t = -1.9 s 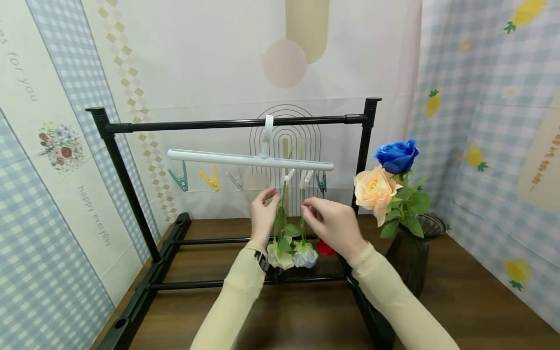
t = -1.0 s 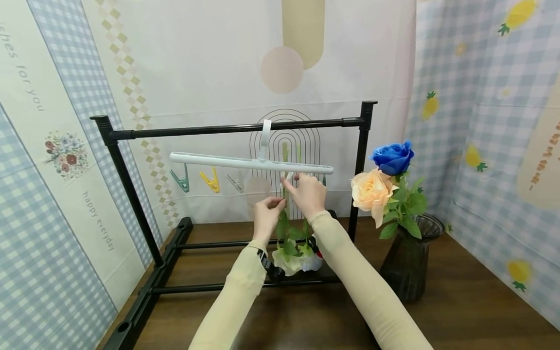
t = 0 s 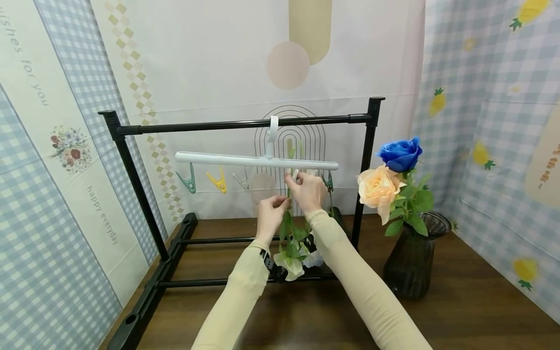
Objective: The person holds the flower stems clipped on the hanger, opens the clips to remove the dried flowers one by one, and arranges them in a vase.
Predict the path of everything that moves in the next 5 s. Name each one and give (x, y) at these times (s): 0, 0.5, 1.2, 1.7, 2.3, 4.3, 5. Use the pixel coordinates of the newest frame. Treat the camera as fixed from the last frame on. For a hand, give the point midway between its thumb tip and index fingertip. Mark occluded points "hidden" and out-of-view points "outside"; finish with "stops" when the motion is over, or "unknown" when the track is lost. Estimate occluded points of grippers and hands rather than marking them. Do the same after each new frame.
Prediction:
cream yellow rose: (290, 259) (290, 266) (281, 285) (270, 307) (277, 317) (509, 299) (502, 131)
left hand: (294, 199) (288, 200) (282, 213) (275, 227) (292, 254) (375, 249) (409, 245)
right hand: (295, 181) (295, 181) (301, 191) (301, 225) (292, 249) (470, 196) (446, 192)

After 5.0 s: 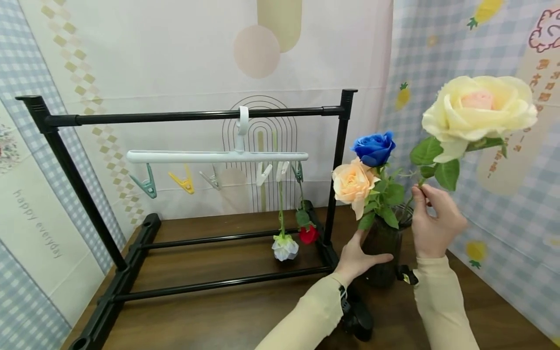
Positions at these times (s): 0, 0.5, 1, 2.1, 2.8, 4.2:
cream yellow rose: (468, 126) (439, 132) (418, 143) (459, 173) (470, 199) (470, 199)
left hand: (380, 236) (377, 244) (377, 245) (376, 246) (375, 246) (287, 210)
right hand: (416, 185) (406, 199) (400, 210) (406, 221) (383, 247) (301, 201)

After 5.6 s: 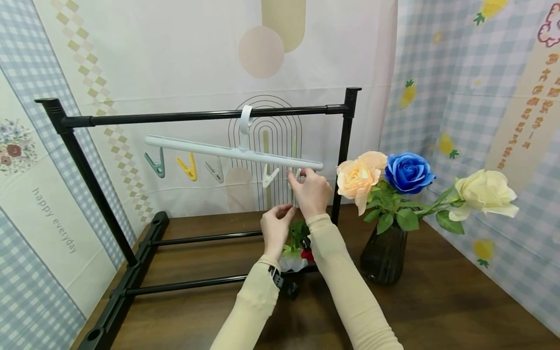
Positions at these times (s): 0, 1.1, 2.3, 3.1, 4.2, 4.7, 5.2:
pale blue-white rose: (293, 255) (294, 261) (291, 272) (284, 297) (294, 301) (347, 294) (419, 241)
left hand: (296, 205) (290, 201) (285, 211) (282, 228) (288, 241) (283, 237) (294, 231)
right hand: (296, 173) (300, 172) (304, 180) (285, 226) (290, 235) (293, 239) (333, 245)

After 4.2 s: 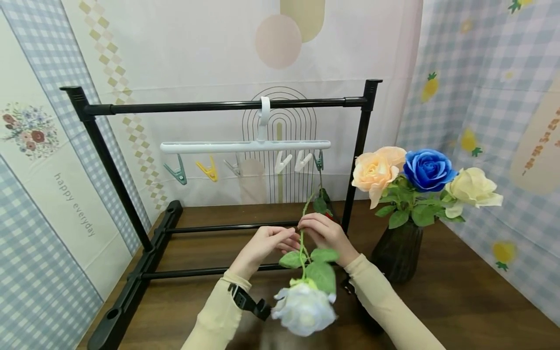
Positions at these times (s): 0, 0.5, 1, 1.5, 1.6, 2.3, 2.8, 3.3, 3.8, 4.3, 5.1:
pale blue-white rose: (304, 295) (358, 288) (426, 233) hidden (448, 141) (551, 124) (554, 105) (505, 129) (485, 157) (457, 189) (456, 195)
left hand: (300, 235) (295, 231) (306, 226) (341, 236) (349, 239) (378, 242) (393, 244) stops
right hand: (302, 229) (306, 233) (347, 241) (404, 226) (416, 221) (475, 173) (466, 166) (440, 189) (430, 206) (427, 221) (385, 249)

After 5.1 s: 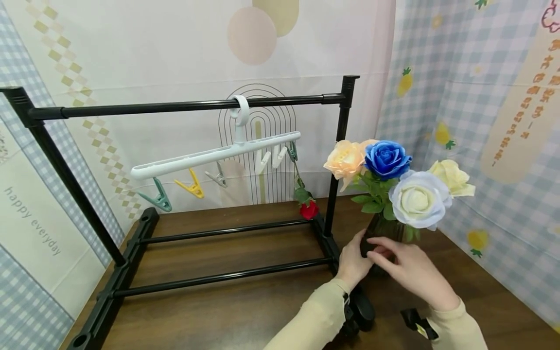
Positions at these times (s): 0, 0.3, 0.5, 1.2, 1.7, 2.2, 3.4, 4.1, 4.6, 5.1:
red rose: (307, 205) (307, 205) (307, 205) (307, 205) (307, 205) (304, 210) (296, 219) (289, 228) (287, 236) (276, 267)
left hand: (373, 239) (372, 245) (353, 241) (304, 199) (297, 182) (301, 177) (299, 182) (290, 191) (284, 197) (282, 220)
right hand: (369, 247) (346, 241) (335, 227) (301, 186) (300, 164) (297, 154) (298, 158) (296, 153) (290, 166) (285, 203)

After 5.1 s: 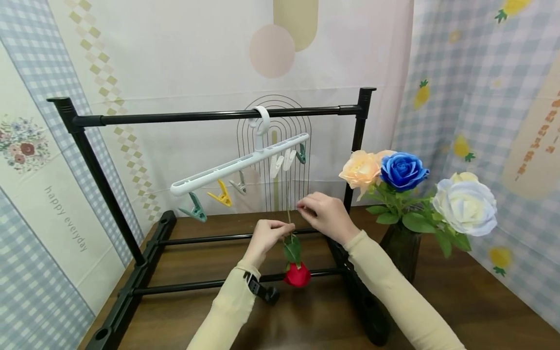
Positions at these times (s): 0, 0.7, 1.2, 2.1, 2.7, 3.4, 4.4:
red rose: (296, 265) (298, 310) (304, 319) (414, 242) (482, 168) (454, 170) hidden
left hand: (296, 227) (309, 261) (317, 269) (340, 262) (377, 254) (392, 255) unknown
right hand: (300, 210) (306, 256) (314, 261) (412, 231) (434, 194) (424, 201) unknown

